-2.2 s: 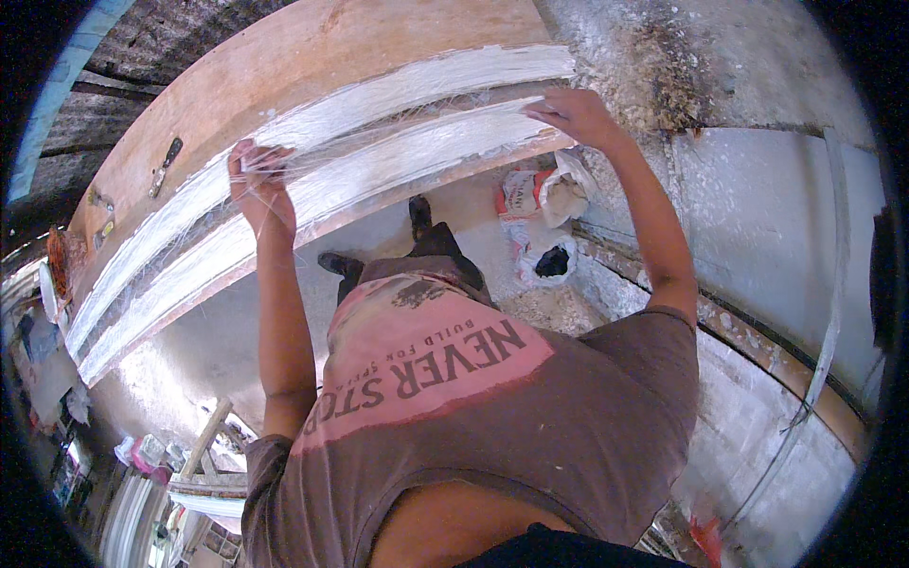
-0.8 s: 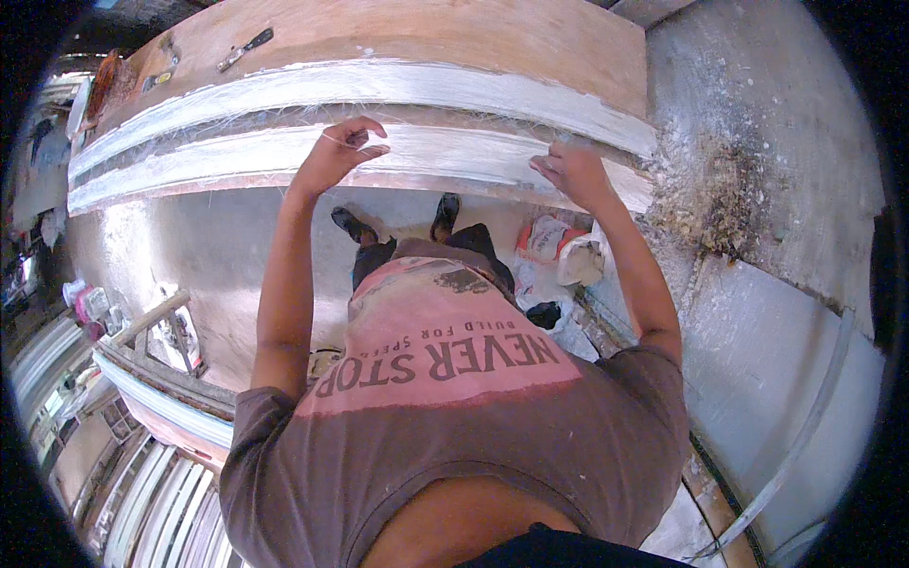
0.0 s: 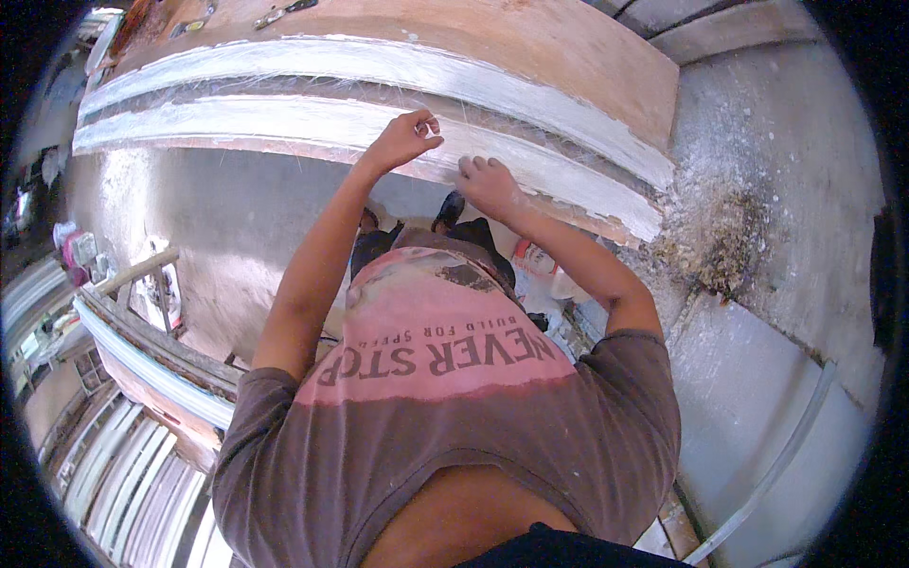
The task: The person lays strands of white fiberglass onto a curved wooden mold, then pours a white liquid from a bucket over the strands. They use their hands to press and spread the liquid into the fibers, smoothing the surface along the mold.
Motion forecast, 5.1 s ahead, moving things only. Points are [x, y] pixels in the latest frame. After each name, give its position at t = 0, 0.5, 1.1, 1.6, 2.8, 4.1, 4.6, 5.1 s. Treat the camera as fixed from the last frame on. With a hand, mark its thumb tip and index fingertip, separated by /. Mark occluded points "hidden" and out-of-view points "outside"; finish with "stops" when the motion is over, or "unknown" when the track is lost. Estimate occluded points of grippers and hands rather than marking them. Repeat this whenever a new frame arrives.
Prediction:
bunch of white fiberglass strands: [452, 152] [439, 136] [403, 118] [274, 95] hidden hidden hidden hidden
left hand: [441, 140]/[431, 133] [437, 139]/[432, 134] [359, 114]/[368, 107] [249, 105]/[237, 78] [104, 201]/[109, 198] [61, 205]/[64, 203] [54, 148]/[60, 137] unknown
right hand: [471, 189]/[458, 172] [440, 150]/[439, 116] [450, 124]/[455, 117] [330, 93]/[337, 75] [154, 111]/[157, 107] unknown

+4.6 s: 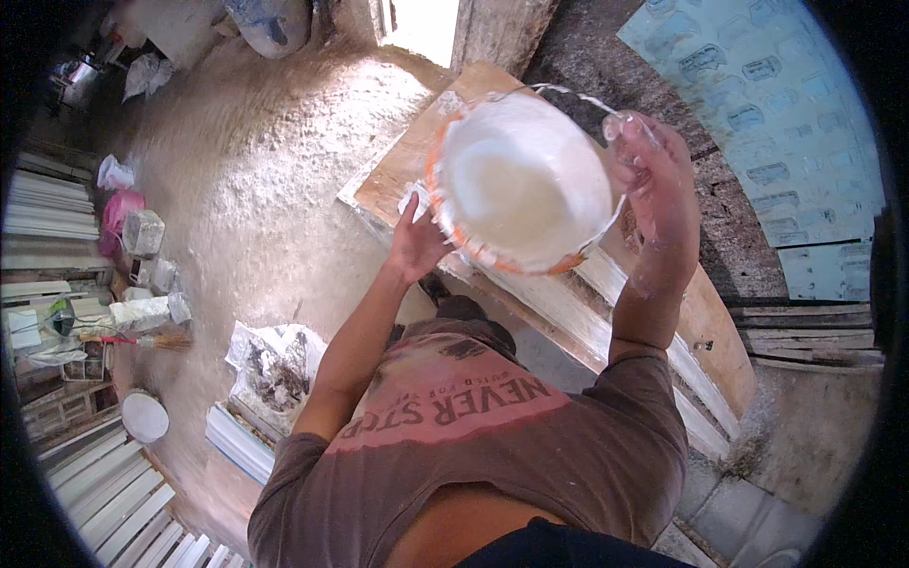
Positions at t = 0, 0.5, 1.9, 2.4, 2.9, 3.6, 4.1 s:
orange bucket coated in white plaster: [517, 185] hidden hidden [447, 198] [556, 286] [683, 403] [714, 437]
right hand: [622, 122]/[610, 130] [368, 321]/[361, 309] [463, 149]/[452, 149] [475, 167]/[463, 162] [570, 243]/[558, 235] [679, 361]/[670, 359] [716, 410]/[707, 407]

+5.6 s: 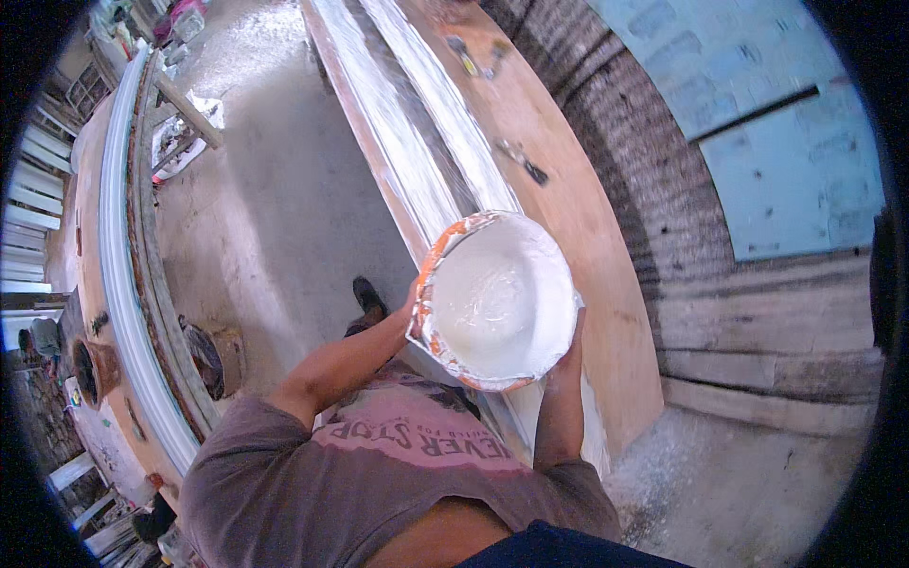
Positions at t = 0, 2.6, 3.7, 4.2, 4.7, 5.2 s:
orange bucket coated in white plaster: [494, 300] hidden outside outside [313, 46] [384, 188]
right hand: [584, 302]/[559, 287] outside outside outside [364, 43]/[356, 41] [442, 215]/[431, 210]

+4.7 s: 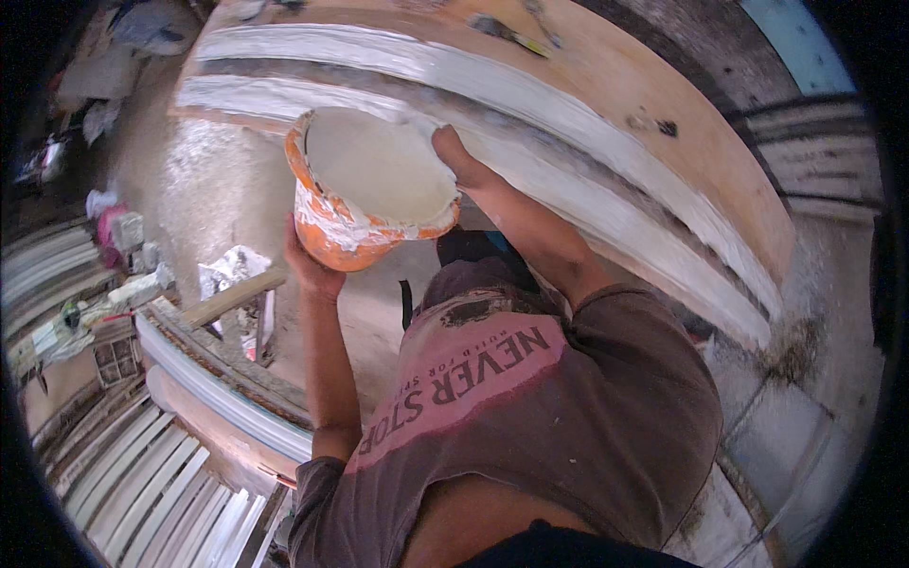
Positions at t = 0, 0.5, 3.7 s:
orange bucket coated in white plaster: [371, 186] [622, 284] hidden
left hand: [289, 221]/[320, 197] [579, 291]/[593, 274] unknown
right hand: [417, 124]/[398, 127] [632, 233]/[616, 232] [207, 72]/[212, 72]

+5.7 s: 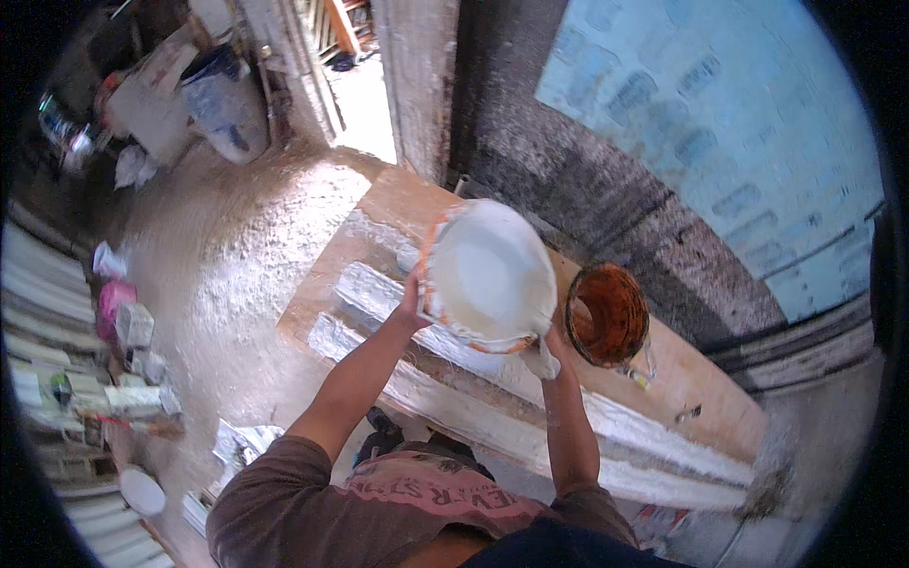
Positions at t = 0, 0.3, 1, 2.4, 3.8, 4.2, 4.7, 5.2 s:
orange bucket coated in white plaster: [487, 277] [516, 238] [516, 254] stops
right hand: [532, 309]/[517, 304] [547, 286]/[537, 276] [419, 363]/[419, 346] [589, 457]/[591, 452] [721, 499]/[722, 495] [729, 497]/[731, 495] [703, 488]/[703, 486] [705, 490]/[706, 486]

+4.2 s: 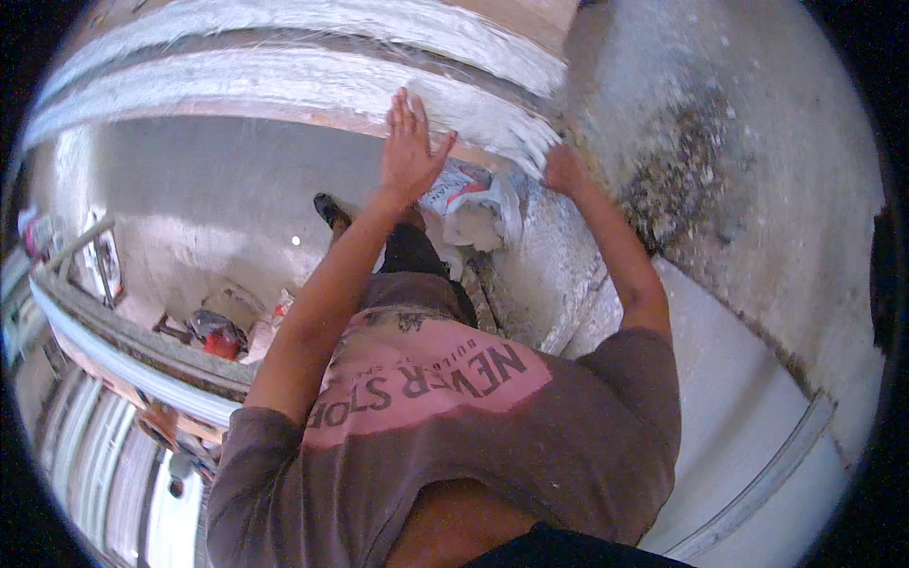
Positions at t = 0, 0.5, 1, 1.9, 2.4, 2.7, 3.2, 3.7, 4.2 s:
left hand: [451, 133]/[414, 95] [265, 98]/[235, 105] [249, 120]/[227, 120] [110, 91]/[113, 100] [70, 105]/[70, 113] unknown
right hand: [538, 171]/[546, 168] [322, 87]/[328, 84] [360, 100]/[367, 93] [154, 83]/[162, 77] [86, 109]/[92, 103] [64, 118]/[67, 114] unknown

